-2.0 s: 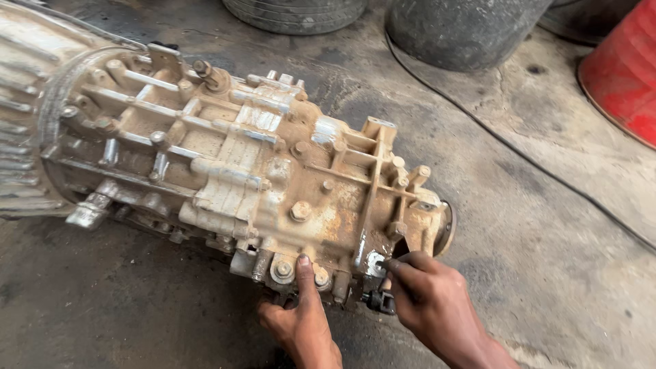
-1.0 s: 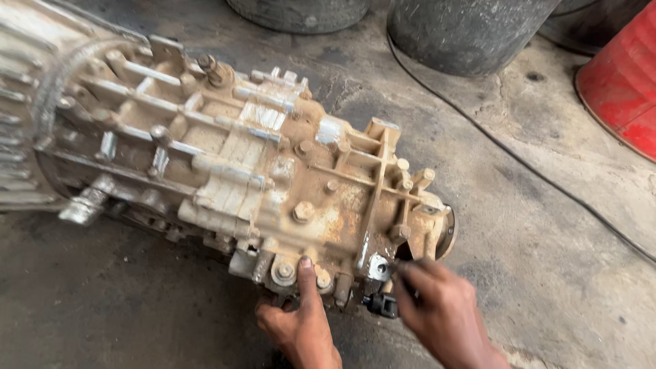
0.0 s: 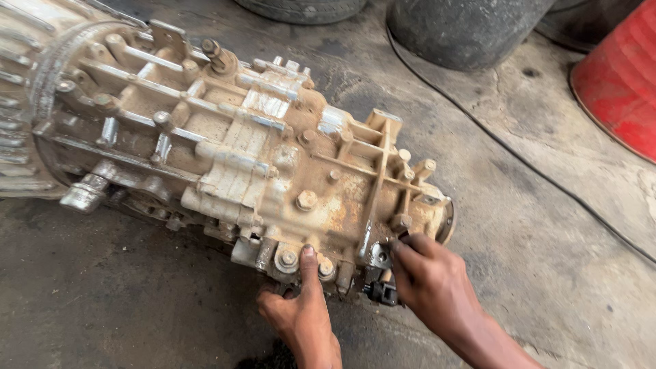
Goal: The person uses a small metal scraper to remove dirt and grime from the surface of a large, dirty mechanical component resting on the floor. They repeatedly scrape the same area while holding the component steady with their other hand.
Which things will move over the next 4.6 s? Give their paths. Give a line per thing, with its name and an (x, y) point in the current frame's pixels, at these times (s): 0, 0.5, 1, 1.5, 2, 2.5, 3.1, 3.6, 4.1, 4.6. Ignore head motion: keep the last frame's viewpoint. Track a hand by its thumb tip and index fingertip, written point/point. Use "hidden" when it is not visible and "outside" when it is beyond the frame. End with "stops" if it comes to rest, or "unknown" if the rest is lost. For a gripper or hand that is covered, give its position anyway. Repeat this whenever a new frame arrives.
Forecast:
small metal scraper with dark handle: (396, 262) (437, 264) (424, 300) (425, 277) (406, 261) (412, 270) (401, 262) (408, 282) (398, 260) (404, 260)
left hand: (306, 248)/(281, 282) (300, 256)/(237, 282) (395, 59)/(357, 34) (274, 115)/(253, 92) (280, 120)/(269, 108) (274, 116)/(259, 93) (272, 114)/(259, 95) (272, 110)/(263, 96) (273, 109)/(265, 96) (267, 105)/(263, 96)
right hand: (391, 266)/(389, 260) (434, 267)/(430, 261) (428, 307)/(432, 296) (415, 295)/(424, 279) (401, 259)/(403, 255) (407, 282)/(415, 269) (404, 274)/(402, 272) (403, 288)/(406, 287) (399, 274)/(404, 274) (398, 254)/(405, 258)

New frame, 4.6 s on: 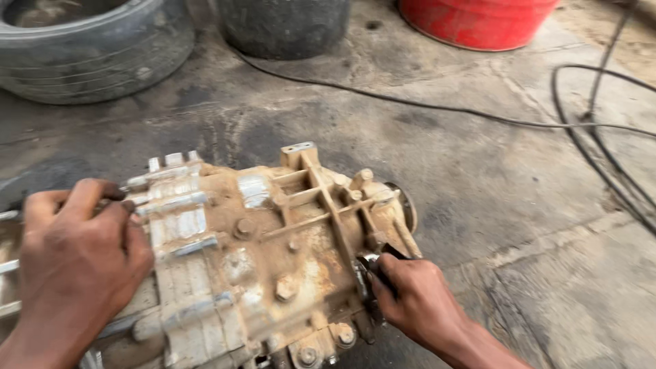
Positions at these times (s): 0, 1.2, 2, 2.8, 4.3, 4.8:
small metal scraper with dark handle: (381, 275) (381, 270) (392, 306) (390, 302) (386, 284) (382, 289)
right hand: (372, 272)/(380, 272) (380, 266)/(366, 252) (380, 303)/(382, 300) (378, 307)/(380, 303) (390, 288)/(378, 272) (383, 293)/(375, 275)

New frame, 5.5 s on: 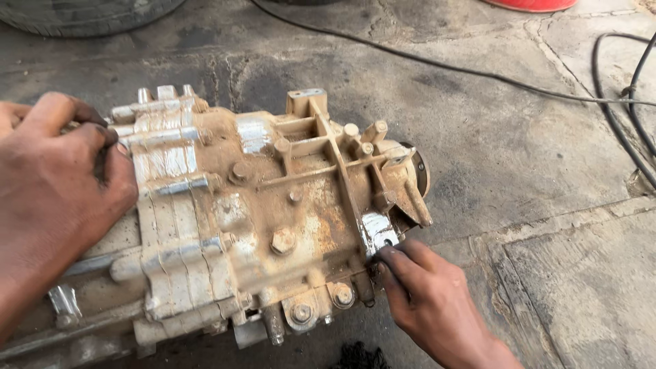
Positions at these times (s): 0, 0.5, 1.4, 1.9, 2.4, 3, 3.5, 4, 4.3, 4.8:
small metal scraper with dark handle: (387, 269) (414, 289) (356, 195) (339, 199) (354, 203) (359, 202) (340, 227) (372, 235) (396, 260) (377, 236)
left hand: (114, 155)/(91, 151) (106, 154)/(84, 152) (64, 160)/(70, 168) (83, 153)/(90, 167) (80, 154)/(90, 165) (69, 149)/(86, 163) (85, 144)/(94, 156) (82, 142)/(101, 157) (80, 131)/(101, 152) (80, 142)/(111, 151)
right hand: (387, 275)/(380, 252) (418, 270)/(411, 256) (357, 201)/(366, 203) (340, 212)/(335, 212) (370, 214)/(364, 213) (385, 212)/(378, 212) (344, 236)/(338, 232) (387, 245)/(388, 246) (405, 260)/(416, 267) (386, 259)/(376, 243)

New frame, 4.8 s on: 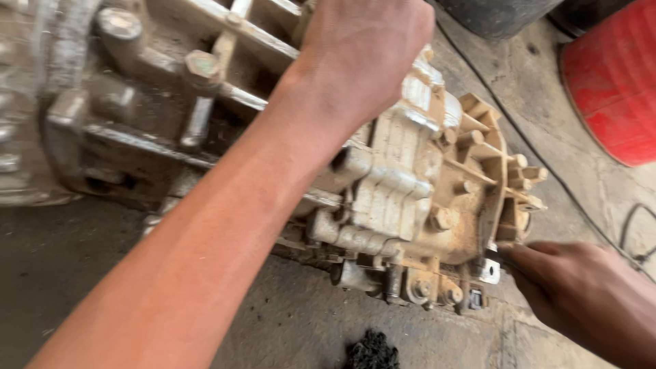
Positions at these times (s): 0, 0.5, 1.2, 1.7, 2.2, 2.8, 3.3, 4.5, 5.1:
small metal scraper with dark handle: (504, 260) (484, 267) (541, 241) (520, 206) (498, 240) (524, 212) (501, 261) (516, 318) (470, 311)
left hand: (372, 31)/(387, 56) (369, 30)/(390, 43) (390, 49)/(399, 50) (386, 53)/(382, 49) (393, 35)/(387, 30) (388, 33)/(383, 33) (383, 41)/(380, 36) (399, 48)/(394, 5) (403, 53)/(382, 17)
right hand: (510, 282)/(492, 264) (497, 289)/(488, 280) (546, 253)/(550, 234) (529, 227)/(518, 203) (516, 237)/(508, 205) (518, 232)/(509, 205) (512, 267)/(506, 249) (511, 313)/(507, 294) (470, 302)/(468, 288)

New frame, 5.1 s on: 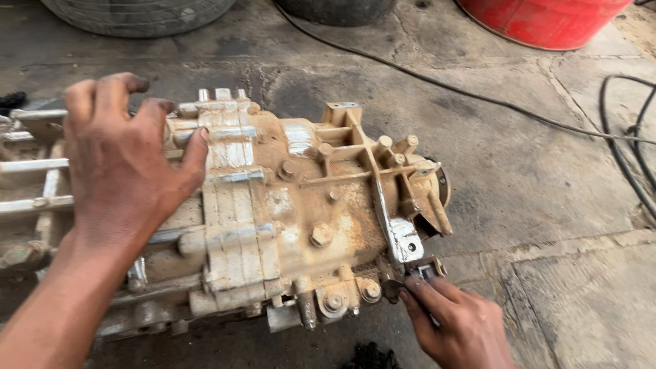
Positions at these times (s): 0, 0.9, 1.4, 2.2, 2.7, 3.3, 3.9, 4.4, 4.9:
small metal scraper with dark handle: (412, 296) (407, 275) (402, 271) (423, 277) (408, 291) (433, 282) (415, 273) (411, 291) (403, 274)
left hand: (200, 134)/(162, 122) (205, 127)/(158, 118) (207, 126)/(156, 119) (207, 127)/(129, 67) (201, 125)/(119, 70) (202, 126)/(124, 78) (199, 129)/(128, 83) (198, 129)/(126, 87) (201, 132)/(121, 82)
right hand: (407, 288)/(405, 274) (414, 289)/(407, 275) (416, 275)/(430, 283) (407, 288)/(407, 273) (405, 285)/(399, 275) (423, 291)/(422, 276) (423, 278)/(412, 263) (426, 277)/(407, 267) (422, 289)/(400, 274)

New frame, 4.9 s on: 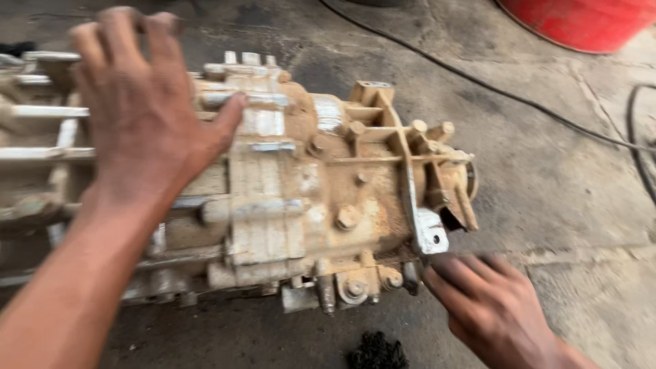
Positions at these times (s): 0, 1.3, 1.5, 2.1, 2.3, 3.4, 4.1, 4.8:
small metal scraper with dark handle: (427, 266) (425, 278) (448, 277) (424, 281) (421, 276) (426, 305) (418, 332) (443, 277)
left hand: (235, 97)/(162, 30) (239, 101)/(167, 42) (236, 103)/(167, 42) (240, 100)/(170, 46) (239, 98)/(169, 43) (234, 102)/(175, 58) (234, 100)/(188, 55) (241, 102)/(207, 62)
right hand: (446, 283)/(425, 266) (430, 283)/(422, 264) (431, 286)/(431, 270) (420, 279)/(416, 282) (419, 267)/(412, 271) (416, 301)/(415, 289) (395, 318)/(399, 313) (434, 276)/(440, 260)

